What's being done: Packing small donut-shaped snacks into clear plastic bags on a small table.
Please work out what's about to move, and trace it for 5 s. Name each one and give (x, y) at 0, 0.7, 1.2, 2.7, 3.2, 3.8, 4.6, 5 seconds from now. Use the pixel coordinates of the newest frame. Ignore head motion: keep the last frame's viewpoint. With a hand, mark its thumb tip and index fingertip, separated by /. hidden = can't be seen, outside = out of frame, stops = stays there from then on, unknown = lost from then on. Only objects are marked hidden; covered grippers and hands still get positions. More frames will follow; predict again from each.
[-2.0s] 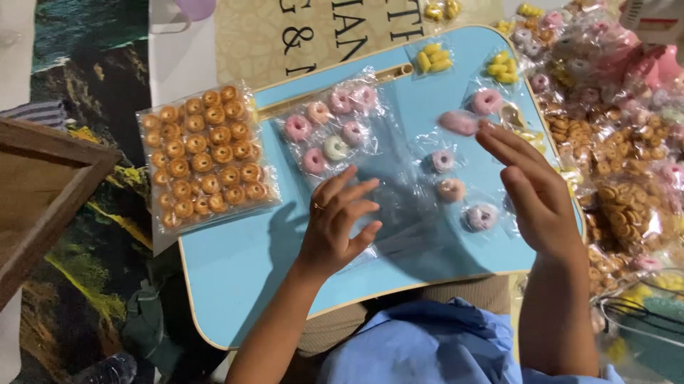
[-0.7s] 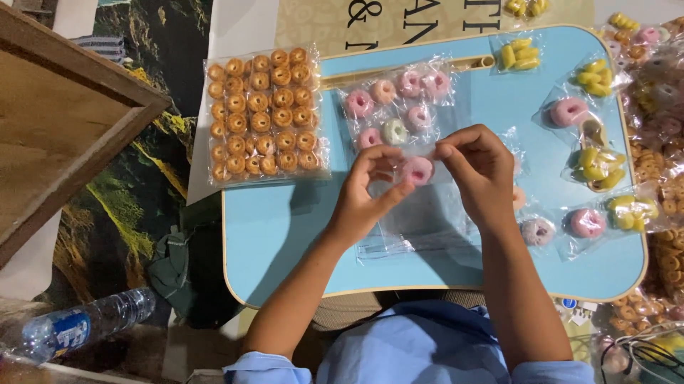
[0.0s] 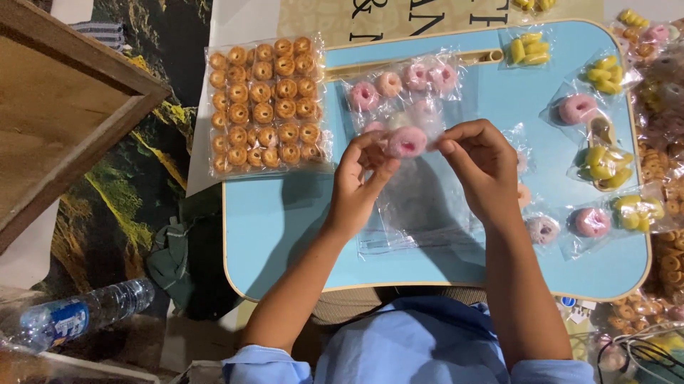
pink donut snack in clear wrapper: (407, 142) (413, 151) (412, 159) (403, 159) (400, 161) (408, 157) stops
left hand: (397, 164)/(386, 137) (398, 170)/(395, 141) (406, 174)/(399, 152) (395, 175)/(398, 155) (391, 176)/(395, 152) (397, 176)/(397, 155) (401, 175)/(396, 147) (391, 168)/(387, 152)
right hand: (443, 141)/(443, 139) (441, 142)/(443, 143) (435, 148)/(436, 149) (413, 167)/(420, 149) (412, 168)/(419, 150) (419, 162)/(429, 141) (424, 159)/(428, 149) (426, 157)/(428, 151)

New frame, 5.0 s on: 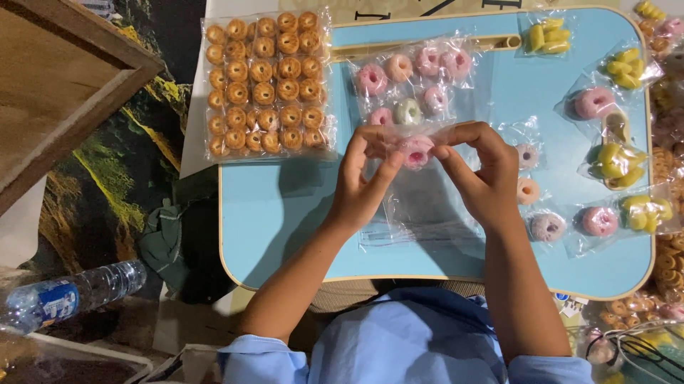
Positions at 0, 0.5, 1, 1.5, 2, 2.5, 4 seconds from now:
pink donut snack in clear wrapper: (417, 151) (419, 151) (483, 117) (543, 103) (537, 177) (452, 209) (457, 117)
left hand: (400, 158)/(396, 141) (397, 148)/(396, 146) (398, 152)/(397, 144) (449, 228)/(458, 182) (435, 205)/(446, 194) (437, 202)/(455, 187) (449, 207)/(447, 207)
right hand: (437, 148)/(440, 142) (440, 140)/(446, 131) (523, 106)/(518, 118) (582, 105)/(558, 87) (552, 186)/(573, 136) (482, 277)/(491, 230) (419, 189)/(447, 138)

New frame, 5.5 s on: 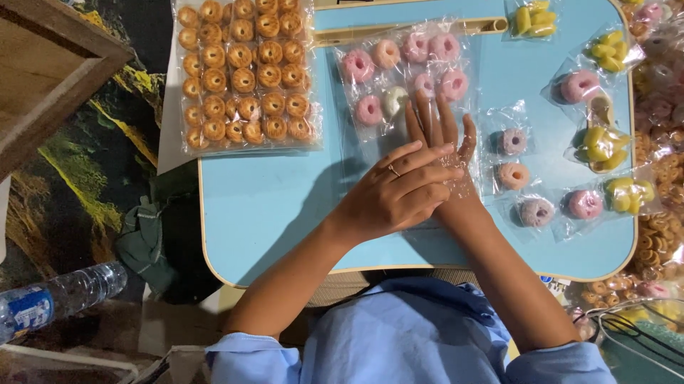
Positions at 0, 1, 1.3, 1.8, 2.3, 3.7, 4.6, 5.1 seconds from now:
right hand: (421, 141)/(408, 101) (390, 159)/(387, 130) (389, 155)/(386, 124) (399, 140)/(406, 112) (386, 153)/(381, 132) (426, 135)/(426, 101) (423, 123)/(440, 85) (405, 127)/(437, 89)

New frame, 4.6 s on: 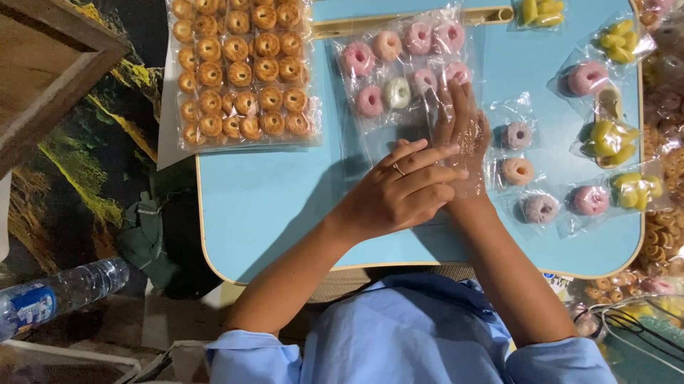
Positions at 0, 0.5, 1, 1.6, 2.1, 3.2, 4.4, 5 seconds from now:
pink donut snack in clear wrapper: (587, 78) (587, 78) (587, 78) (587, 78) (587, 78) (587, 78) (587, 78) (566, 92)
left hand: (451, 192)/(446, 196) (449, 192)/(445, 196) (452, 193)/(447, 195) (453, 194)/(449, 196) (450, 194)/(447, 196) (452, 194)/(447, 194) (430, 197)/(451, 190) (446, 200)/(460, 189)
right hand: (425, 119)/(443, 79) (407, 123)/(441, 84) (406, 147)/(412, 114) (399, 143)/(391, 113) (394, 145)/(388, 115) (399, 156)/(400, 135) (603, 97)/(647, 50) (555, 110)/(573, 77)

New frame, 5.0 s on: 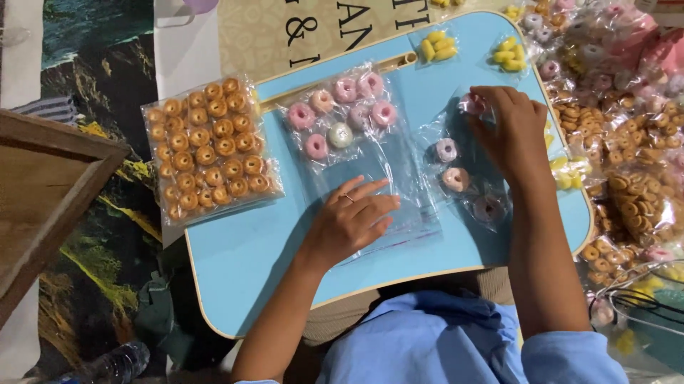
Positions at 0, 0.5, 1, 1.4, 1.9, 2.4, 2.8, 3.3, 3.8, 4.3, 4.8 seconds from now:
pink donut snack in clear wrapper: (473, 103) (398, 138) (338, 163) (339, 158) (342, 155) (343, 161) (347, 174) (344, 177) (345, 161) (344, 174) (359, 153)
left hand: (391, 215)/(397, 203) (382, 204)/(370, 175) (330, 175)/(319, 157) (332, 174)/(320, 163) (332, 175)/(321, 165) (337, 177)/(324, 158) (329, 175)/(327, 171) (325, 172)/(326, 172) (334, 178)/(322, 160) (328, 174)/(332, 169) (337, 178)/(327, 159)
right hand: (470, 120)/(471, 91) (411, 155)/(403, 119) (357, 173)/(354, 124) (355, 166)/(356, 119) (354, 164)/(352, 138) (363, 149)/(360, 145) (357, 156)/(357, 155) (356, 157)/(357, 158) (364, 148)/(363, 146) (360, 152)/(352, 133) (373, 134)/(375, 131)

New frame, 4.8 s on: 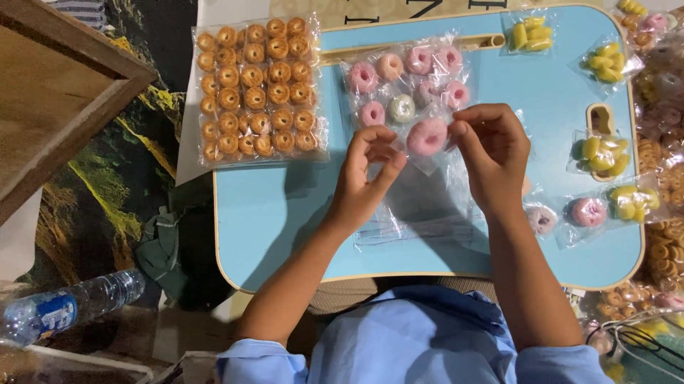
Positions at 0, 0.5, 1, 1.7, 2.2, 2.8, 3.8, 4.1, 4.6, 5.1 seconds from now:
pink donut snack in clear wrapper: (427, 137) (417, 147) (416, 147) (422, 163) (435, 156) (425, 147) (421, 139) (421, 138) (500, 200) (445, 236)
left hand: (404, 160)/(392, 136) (396, 154)/(392, 144) (388, 146)/(389, 144) (395, 152)/(396, 150) (417, 170)/(408, 154) (411, 165)/(401, 151) (404, 159)/(394, 144) (405, 160)/(392, 139) (412, 200)/(424, 188) (417, 199)/(426, 195)
right hand: (454, 119)/(455, 117) (435, 136)/(441, 133) (438, 133)/(439, 133) (442, 136)/(444, 141) (466, 123)/(463, 132) (452, 127)/(444, 127) (448, 129)/(447, 127) (425, 146)/(445, 118) (518, 215)/(535, 212) (441, 302)/(432, 260)

